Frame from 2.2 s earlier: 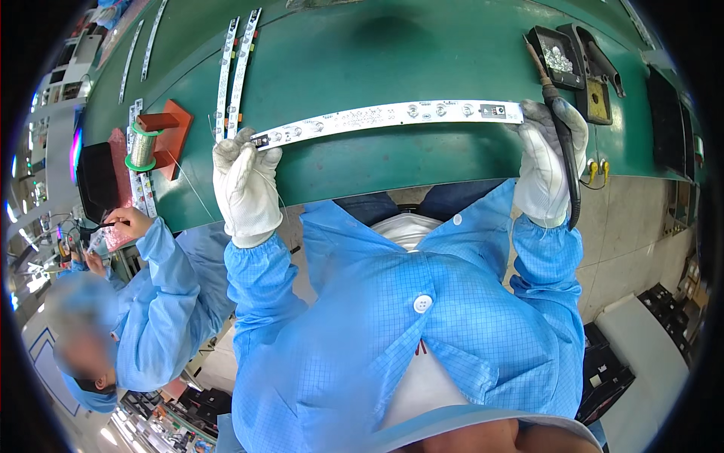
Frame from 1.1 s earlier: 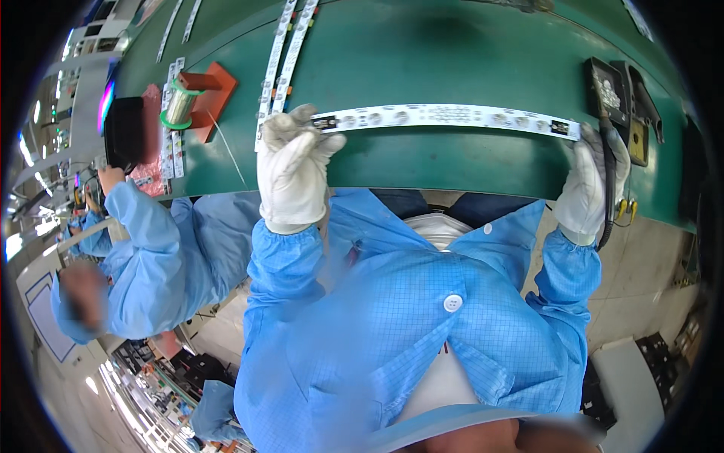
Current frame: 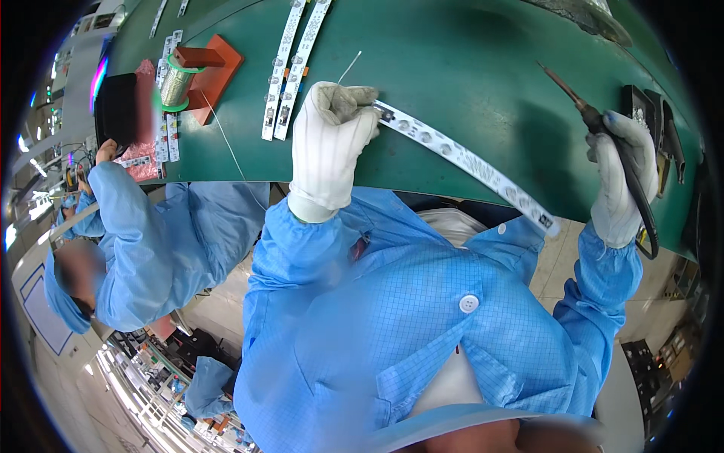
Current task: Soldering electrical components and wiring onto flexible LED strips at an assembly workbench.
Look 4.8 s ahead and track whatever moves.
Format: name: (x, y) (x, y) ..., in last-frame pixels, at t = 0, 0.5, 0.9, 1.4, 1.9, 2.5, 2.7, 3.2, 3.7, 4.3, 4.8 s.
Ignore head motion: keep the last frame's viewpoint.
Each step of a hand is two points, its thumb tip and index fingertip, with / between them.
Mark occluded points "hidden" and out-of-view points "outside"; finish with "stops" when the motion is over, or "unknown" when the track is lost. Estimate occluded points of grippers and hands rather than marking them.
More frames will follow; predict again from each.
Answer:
white LED strip: (481, 170) (487, 147) (507, 143) (494, 131) stops
black soldering iron: (600, 127) (551, 152) (570, 143) (561, 128) (540, 128) (539, 129) (534, 128) (553, 124) (649, 191) (602, 126) (536, 120)
thin solder wire: (350, 68) (328, 72) (348, 73) (437, 134) (452, 128) (447, 128) (446, 128) hidden hidden hidden (438, 127)
left hand: (374, 112)/(363, 101) (363, 109)/(353, 104) (373, 118)/(365, 116) (428, 142)/(419, 140) (440, 138)/(430, 137) (439, 139)/(430, 134) (435, 141)/(428, 134) (438, 143)/(433, 136) (422, 140)/(419, 123) (433, 138)/(428, 127) (422, 137)/(418, 134)
right hand: (607, 140)/(608, 112) (537, 192)/(538, 179) (550, 166)/(553, 162) (560, 145)/(568, 117) (542, 135)/(534, 114) (540, 133)/(531, 115) (535, 133)/(526, 114) (555, 132)/(553, 111) (645, 193)/(651, 183) (600, 122)/(595, 110) (531, 125)/(525, 109)

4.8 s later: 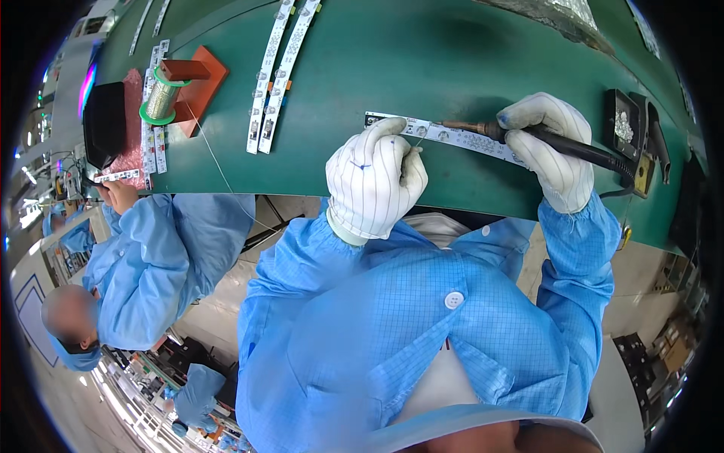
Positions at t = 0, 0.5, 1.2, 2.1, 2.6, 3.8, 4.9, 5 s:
white LED strip: (475, 142) (475, 142) (475, 142) (477, 163) (227, 113) outside stops
black soldering iron: (523, 134) (522, 139) (603, 165) (635, 147) (643, 161) (667, 197) (653, 137) (653, 137)
thin solder wire: (422, 139) (427, 147) hidden (407, 135) (157, 170) hidden hidden hidden
left hand: (406, 149)/(402, 148) (407, 156)/(408, 152) (411, 160)/(406, 157) (393, 165)/(379, 154) (172, 202)/(175, 178) unknown
right hand: (518, 139)/(512, 122) (522, 146)/(517, 130) (600, 169)/(603, 152) (628, 156)/(630, 145) (633, 165)/(633, 153) (678, 209)/(675, 201) unknown

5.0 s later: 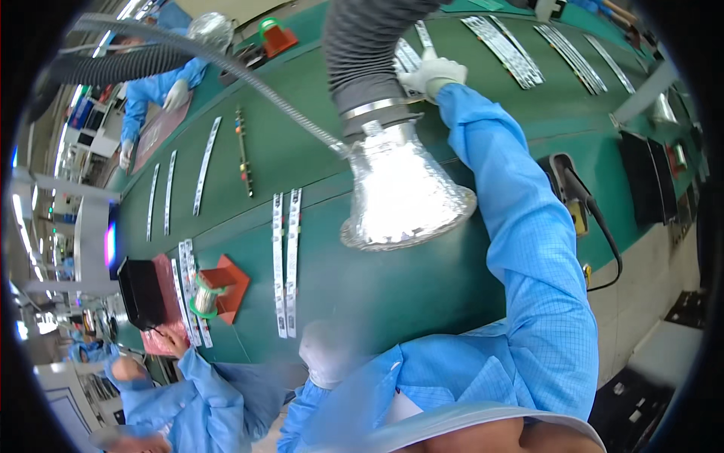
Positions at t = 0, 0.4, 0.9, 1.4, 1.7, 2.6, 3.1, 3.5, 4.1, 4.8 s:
thin solder wire: hidden (342, 310) (348, 308) (346, 303) (351, 298) (323, 305) (310, 308) (349, 283) hidden hidden
bunch of white LED strips: (414, 54) hidden hidden hidden (523, 72) (456, 241) (403, 214) stops
white LED strip: hidden hidden hidden hidden hidden hidden (374, 280) (384, 291) (386, 283) (400, 273)
left hand: (340, 323)/(333, 331) (347, 319)/(338, 327) (352, 317)/(341, 328) (354, 314)/(342, 323) (353, 313)/(342, 323) (302, 297)/(290, 295) (313, 317)/(306, 325) (374, 308)/(350, 298) (356, 290)/(349, 289) (350, 273)/(334, 277)
right hand: (401, 77)/(433, 54) (419, 70)/(420, 46) (459, 89)/(452, 73) (458, 82)/(450, 71) (500, 87)/(493, 90) (433, 259)/(426, 251) (389, 260)/(375, 253) (397, 301)/(393, 278) (434, 249)/(422, 241) (424, 260)/(419, 247)

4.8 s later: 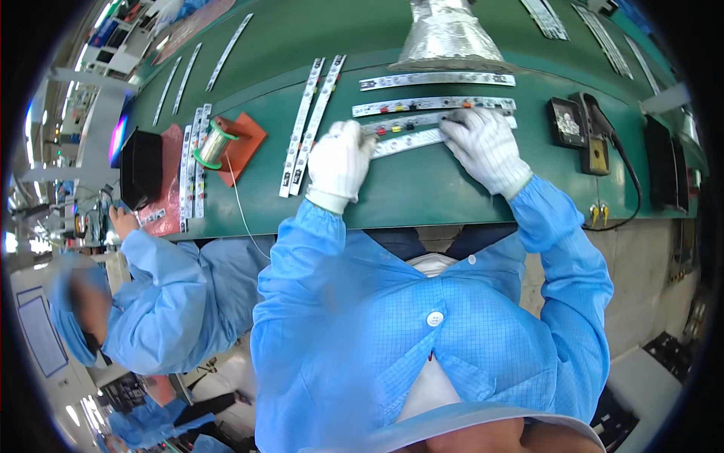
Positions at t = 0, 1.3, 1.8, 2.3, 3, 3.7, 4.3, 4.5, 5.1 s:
white LED strip: (430, 137) (462, 108) stops
bunch of white LED strips: (544, 17) (544, 25) outside outside (627, 136) (642, 132) (607, 126) stops
bunch of white LED strips: (605, 41) (605, 41) (605, 41) (605, 41) (605, 41) (605, 41) (605, 41) (596, 38) (589, 40)
left hand: (373, 140)/(357, 140) (451, 147)/(439, 139) (444, 151)/(430, 147) (436, 147)/(427, 140) (432, 139)/(420, 136) (427, 136)/(416, 135) (414, 144)/(412, 144) (406, 151)/(407, 150) (412, 146)/(413, 145)
right hand: (451, 141)/(449, 126) (524, 17)/(529, 26) (514, 16)/(524, 16) (530, 20)/(534, 17) (629, 165)/(636, 155) (616, 155)/(621, 156) (602, 60)/(620, 61) (594, 52)/(613, 53) (587, 60)/(597, 48)

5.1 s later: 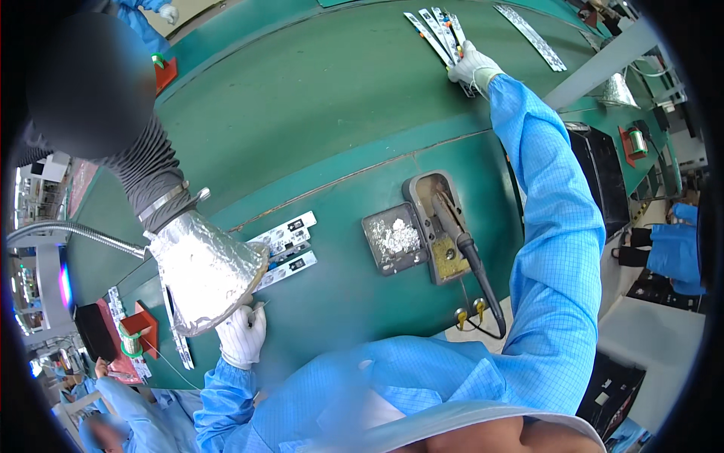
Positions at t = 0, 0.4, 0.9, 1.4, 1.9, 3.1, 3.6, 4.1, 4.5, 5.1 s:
black soldering iron: (465, 243) (465, 243) (465, 243) (465, 243) (488, 252) (373, 315) (364, 312) (342, 313) (355, 302) (334, 309)
thin solder wire: (264, 299) (266, 297) (268, 283) (260, 288) hidden (198, 328) (215, 343) (197, 330) (269, 344) (291, 323)
white LED strip: (275, 275) (275, 275) (275, 275) (275, 275) (266, 274) (279, 316) (281, 319) (270, 319) stops
bunch of white LED strips: (450, 48) (486, 104) (528, 179) (518, 176) stops
left hand: (254, 308)/(249, 317) (261, 299)/(253, 309) (263, 286)/(253, 291) (264, 294)/(250, 301) (254, 290)/(245, 287) (213, 342)/(209, 341) (223, 348)/(213, 357) (205, 339)/(201, 343) (265, 352)/(261, 348) (286, 332)/(278, 327)
right hand: (455, 75)/(470, 49) (498, 137)/(501, 104) (517, 204)/(519, 181) (561, 286)/(573, 264) (492, 255)/(491, 248) (366, 306)/(373, 292) (362, 303)/(363, 291) (345, 303)/(340, 290) (375, 305)/(376, 292) (342, 308)/(343, 295)

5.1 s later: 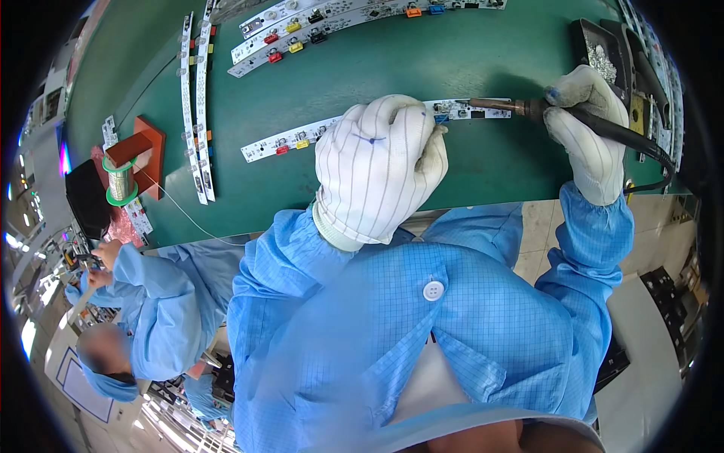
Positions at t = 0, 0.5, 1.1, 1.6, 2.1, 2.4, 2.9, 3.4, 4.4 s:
black soldering iron: (557, 112) (559, 111) (556, 106) (587, 125) (629, 149) (579, 123) (590, 131) (609, 154) (592, 136)
thin solder wire: (445, 119) (451, 119) (454, 115) (344, 119) (248, 138) (228, 126) hidden hidden hidden
white LED strip: (368, 117) (368, 117) (368, 117) (368, 117) (359, 105) (374, 97) (377, 112) (373, 117) (410, 113)
left hand: (421, 135)/(422, 119) (429, 131)/(430, 118) (433, 124)/(429, 116) (428, 133)/(423, 121) (255, 173)/(256, 159) (253, 140)/(235, 147) (227, 154)/(229, 149) (219, 167)/(204, 157) (243, 201)/(217, 189)
right hand: (553, 117)/(556, 99) (551, 117)/(552, 97) (555, 109)/(554, 86) (587, 121)/(588, 105) (618, 141)/(628, 126) (550, 111)/(561, 99) (551, 132)/(577, 113) (556, 163)/(601, 151) (557, 125)/(586, 109)

